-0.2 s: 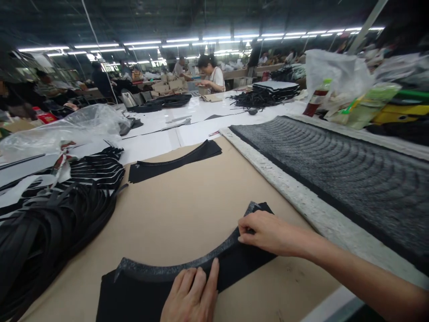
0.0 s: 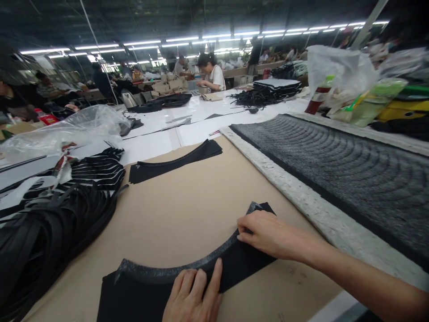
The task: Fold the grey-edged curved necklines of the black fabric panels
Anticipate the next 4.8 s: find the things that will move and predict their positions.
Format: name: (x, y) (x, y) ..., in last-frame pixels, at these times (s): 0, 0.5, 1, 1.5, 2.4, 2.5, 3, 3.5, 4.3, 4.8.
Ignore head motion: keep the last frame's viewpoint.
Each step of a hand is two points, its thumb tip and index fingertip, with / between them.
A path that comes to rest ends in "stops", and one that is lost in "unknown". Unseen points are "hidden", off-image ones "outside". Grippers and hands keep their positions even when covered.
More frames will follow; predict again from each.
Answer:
black fabric panel with grey-edged curved neckline: (196, 281) (196, 278) (196, 279) (198, 282) (207, 274) (207, 273) (207, 273) (207, 272) (206, 271) (203, 285)
thin black fabric strip: (192, 274) (193, 272) (193, 273) (196, 275) (205, 271) (205, 270) (205, 270) (205, 269) (205, 269) (196, 273)
left hand: (212, 284)/(219, 262) (213, 281)/(222, 260) (215, 279)/(223, 261) (236, 265)/(243, 246) (245, 257)/(244, 236) (246, 257)/(245, 236) (248, 256)/(245, 235) (247, 255)/(245, 236) (248, 255)/(245, 237) (245, 254)/(242, 239)
right hand: (243, 235)/(247, 240) (243, 234)/(248, 240) (242, 234)/(248, 239) (242, 234)/(251, 228) (257, 212)/(258, 214) (256, 212)/(258, 214) (257, 210)/(259, 214) (256, 210)/(259, 214) (260, 205)/(257, 208) (254, 213)/(249, 211)

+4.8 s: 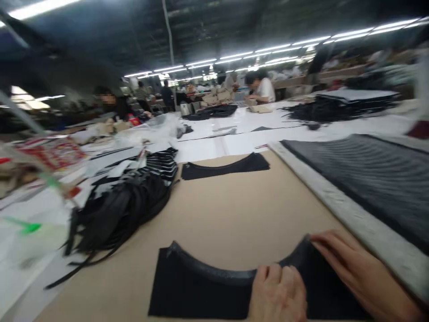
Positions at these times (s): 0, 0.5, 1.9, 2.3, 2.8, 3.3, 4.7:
black fabric panel with grey-edged curved neckline: (241, 297) (236, 298) (208, 290) (198, 295) (210, 297) (224, 293) (226, 298)
thin black fabric strip: (235, 282) (231, 285) (204, 281) (198, 286) (180, 275) (201, 277) (220, 285)
left hand: (294, 288)/(292, 268) (192, 266)/(204, 253) (154, 268)/(163, 263) (151, 270)/(160, 263) (154, 263)/(159, 266) (161, 270)/(170, 271) (172, 265)/(167, 268)
right hand: (311, 245)/(303, 241) (267, 268)/(261, 252) (176, 258)/(170, 265) (167, 255)/(168, 265) (174, 253)/(178, 259) (210, 245)/(215, 246) (238, 295)/(224, 291)

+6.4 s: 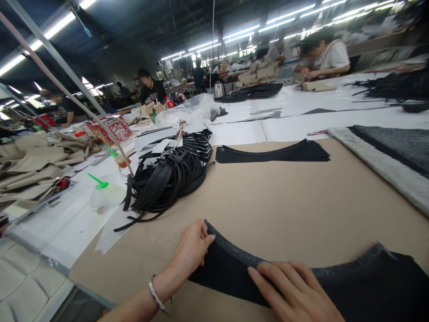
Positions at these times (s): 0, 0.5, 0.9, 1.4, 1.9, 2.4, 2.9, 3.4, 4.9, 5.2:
black fabric panel with grey-edged curved neckline: (282, 290) (276, 287) (264, 282) (257, 276) (256, 276) (259, 279) (272, 291) (274, 287) (267, 284) (263, 279)
thin black fabric strip: (271, 274) (270, 276) (261, 272) (254, 269) (254, 268) (256, 270) hidden hidden hidden hidden
left hand: (210, 236)/(207, 237) (203, 232)/(201, 235) (193, 245)/(205, 239) (195, 248)/(203, 238) (197, 248)/(205, 236) (195, 235)/(204, 235) (202, 232)/(210, 228) (204, 234)/(212, 234) (192, 241)/(206, 238) (190, 241)/(206, 235)
right hand: (258, 288)/(240, 269) (231, 264)/(217, 242) (216, 241)/(215, 247) (212, 238)/(211, 244) (211, 238)/(211, 248) (216, 247)/(207, 239) (218, 239)/(214, 230) (217, 239)/(215, 235) (221, 246)/(211, 238) (218, 241)/(206, 233)

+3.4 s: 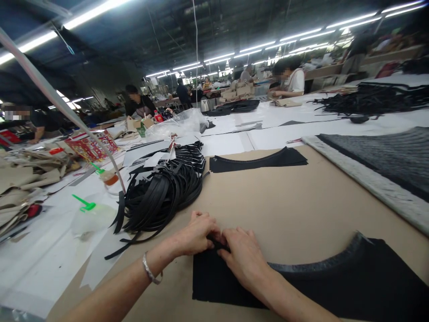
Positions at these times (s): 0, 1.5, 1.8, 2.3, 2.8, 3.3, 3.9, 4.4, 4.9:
black fabric panel with grey-edged curved neckline: (285, 288) (278, 286) (274, 281) (272, 280) (273, 280) (273, 281) (265, 277) (262, 275) (259, 273)
left hand: (210, 246)/(219, 244) (200, 254)/(213, 249) (197, 255)/(212, 246) (198, 256)/(212, 245) (199, 256)/(212, 245) (198, 255)/(212, 245) (196, 257)/(209, 247) stops
right hand: (223, 249)/(221, 245) (229, 255)/(218, 249) (225, 251)/(212, 244) (227, 242)/(210, 239) (230, 241)/(212, 233) (231, 253)/(209, 239) (222, 258)/(205, 238) (214, 260)/(204, 237) (209, 260)/(200, 237)

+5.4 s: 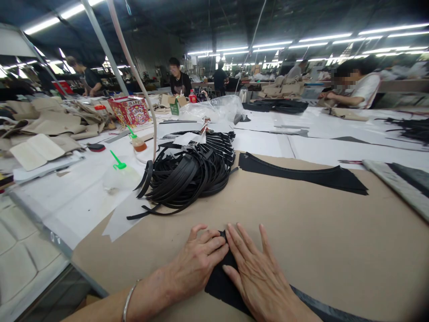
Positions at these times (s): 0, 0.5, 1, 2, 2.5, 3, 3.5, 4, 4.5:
black fabric panel with grey-edged curved neckline: (302, 309) (308, 316) (310, 321) outside outside outside outside outside outside
left hand: (221, 258)/(233, 249) (218, 259)/(232, 252) (217, 257)/(231, 254) (241, 255)/(260, 254) (253, 265)/(269, 275) (260, 266)/(275, 280) (265, 270)/(277, 285) (271, 279)/(292, 286) (268, 291)/(305, 295)
right hand: (230, 264)/(227, 234) (221, 269)/(225, 232) (224, 260)/(221, 229) (276, 284)/(266, 266) (293, 298)/(285, 289) (294, 293)/(285, 286) (303, 298)/(290, 292) (321, 309)/(306, 307) (340, 320)/outside

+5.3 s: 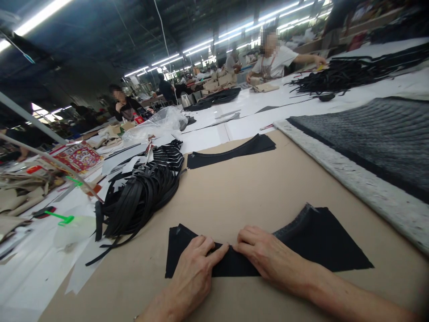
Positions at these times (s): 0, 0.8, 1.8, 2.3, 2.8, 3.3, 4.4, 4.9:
black fabric panel with grey-edged curved neckline: (240, 261) (242, 261) (244, 259) (244, 259) (242, 261) (216, 269) (228, 270) (230, 269)
left hand: (209, 258)/(230, 245) (217, 270)/(224, 248) (182, 243)/(190, 233) (174, 240)/(188, 231) (202, 271)/(207, 247) (169, 266)/(180, 250) (213, 257)/(226, 262) (214, 267)/(230, 253)
right hand: (245, 251)/(235, 257) (248, 255)/(238, 260) (246, 254)/(234, 259) (246, 255)/(234, 259) (245, 252)/(231, 250) (233, 257)/(230, 251) (240, 255)/(235, 261) (245, 253)/(244, 262)

